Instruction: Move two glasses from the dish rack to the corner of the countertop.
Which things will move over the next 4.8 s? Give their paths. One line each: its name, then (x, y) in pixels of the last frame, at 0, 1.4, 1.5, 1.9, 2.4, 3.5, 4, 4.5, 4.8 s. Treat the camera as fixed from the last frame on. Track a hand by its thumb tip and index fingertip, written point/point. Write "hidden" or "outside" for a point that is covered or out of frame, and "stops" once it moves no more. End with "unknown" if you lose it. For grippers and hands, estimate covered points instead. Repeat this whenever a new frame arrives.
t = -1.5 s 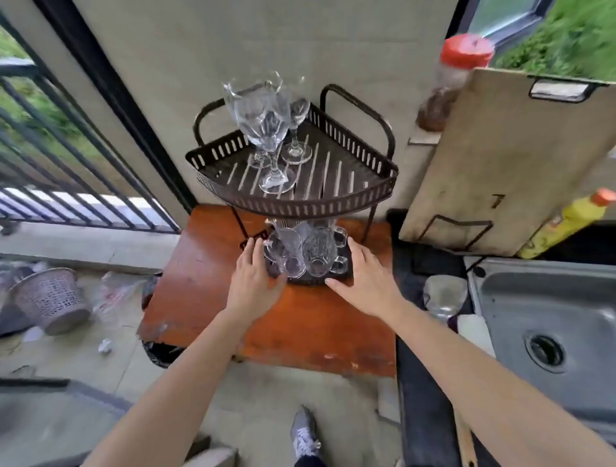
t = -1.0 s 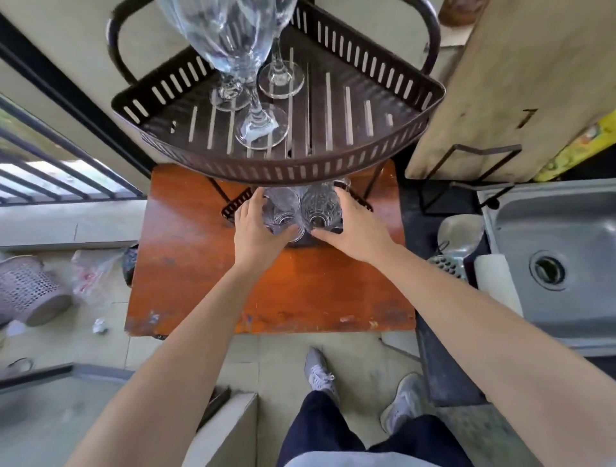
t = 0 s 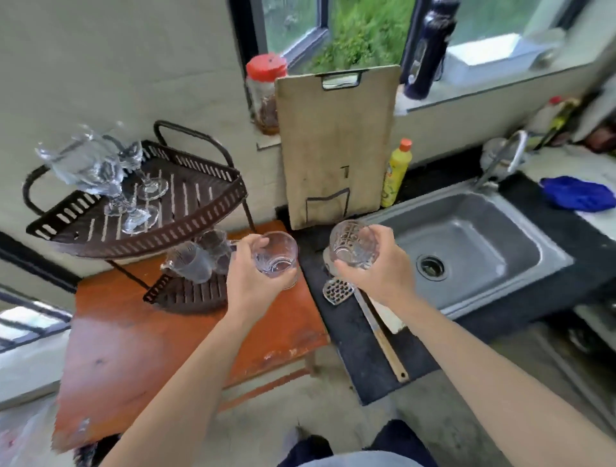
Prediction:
clear flared glass mug: (276, 255) outside outside outside outside outside outside stops
grid-patterned glass mug: (353, 245) hidden hidden hidden hidden outside outside stops

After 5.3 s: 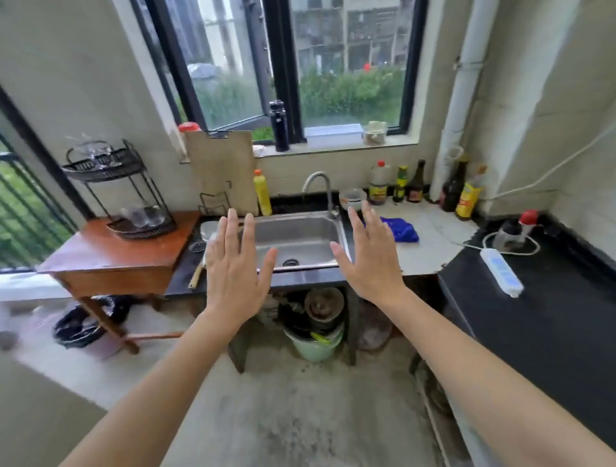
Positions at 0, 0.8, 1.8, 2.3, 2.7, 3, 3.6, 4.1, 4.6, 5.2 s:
ribbed glass mug: (136, 217) (136, 217) (136, 217) (138, 213) (123, 209) (110, 206) (170, 213) (238, 250) (373, 372) outside
paneled glass mug: (154, 216) (154, 216) (154, 216) (158, 212) (153, 211) (143, 205) (191, 221) (251, 279) (400, 460) outside
left hand: (270, 250)/(248, 219) (110, 198)/(91, 188) (123, 214)/(115, 206) (135, 214)/(129, 204) (122, 208)/(115, 202) (109, 206)/(102, 198) (162, 217)/(166, 202) (226, 261)/(244, 233) (354, 398)/(393, 360) outside
right hand: (334, 244)/(352, 211) (156, 194)/(166, 178) (140, 213)/(154, 202) (150, 212)/(159, 208) (145, 209)/(150, 214) (135, 203)/(142, 208) (176, 225)/(185, 230) (234, 284)/(238, 303) (372, 446)/outside outside

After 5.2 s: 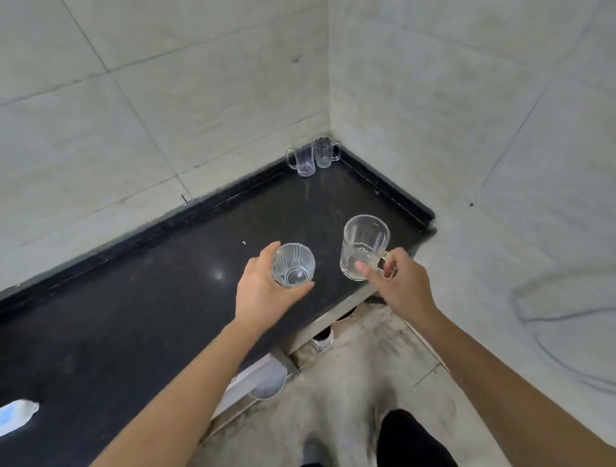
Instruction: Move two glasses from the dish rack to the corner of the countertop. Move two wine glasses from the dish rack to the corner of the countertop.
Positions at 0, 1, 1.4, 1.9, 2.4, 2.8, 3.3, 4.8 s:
ribbed glass mug: (293, 267) (317, 171) (317, 165) stops
paneled glass mug: (364, 247) (346, 158) (340, 154) stops
left hand: (313, 282)/(281, 243) (331, 168)/(308, 163) (330, 164)/(307, 157) (297, 141)/(275, 133) (121, 239)/(45, 246) unknown
right hand: (358, 263)/(387, 274) (353, 162)/(358, 173) (348, 158)/(352, 165) (336, 121)/(340, 116) (159, 171)/(131, 134) unknown

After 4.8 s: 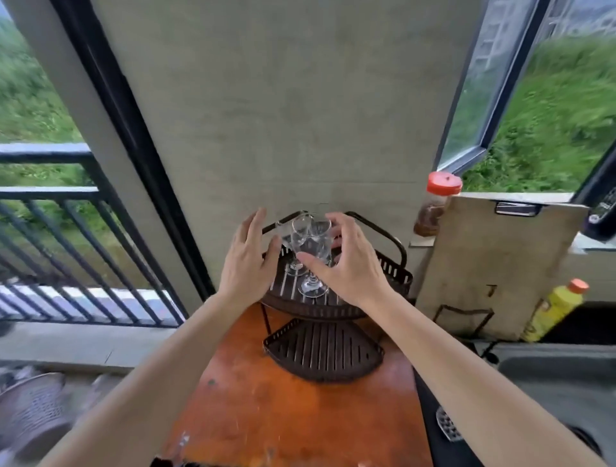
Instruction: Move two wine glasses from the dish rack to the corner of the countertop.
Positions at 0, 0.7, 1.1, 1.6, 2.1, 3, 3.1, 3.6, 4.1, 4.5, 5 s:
small wine glass: (292, 246) (280, 235) (476, 276) hidden hidden hidden hidden hidden hidden hidden hidden
large wine glass: (312, 252) (367, 246) outside hidden hidden hidden hidden hidden hidden hidden hidden
left hand: (278, 235)/(262, 209) (298, 235)/(255, 201) (499, 294)/(460, 232) unknown
right hand: (299, 255)/(326, 213) (354, 252)/(380, 220) (590, 368)/outside unknown

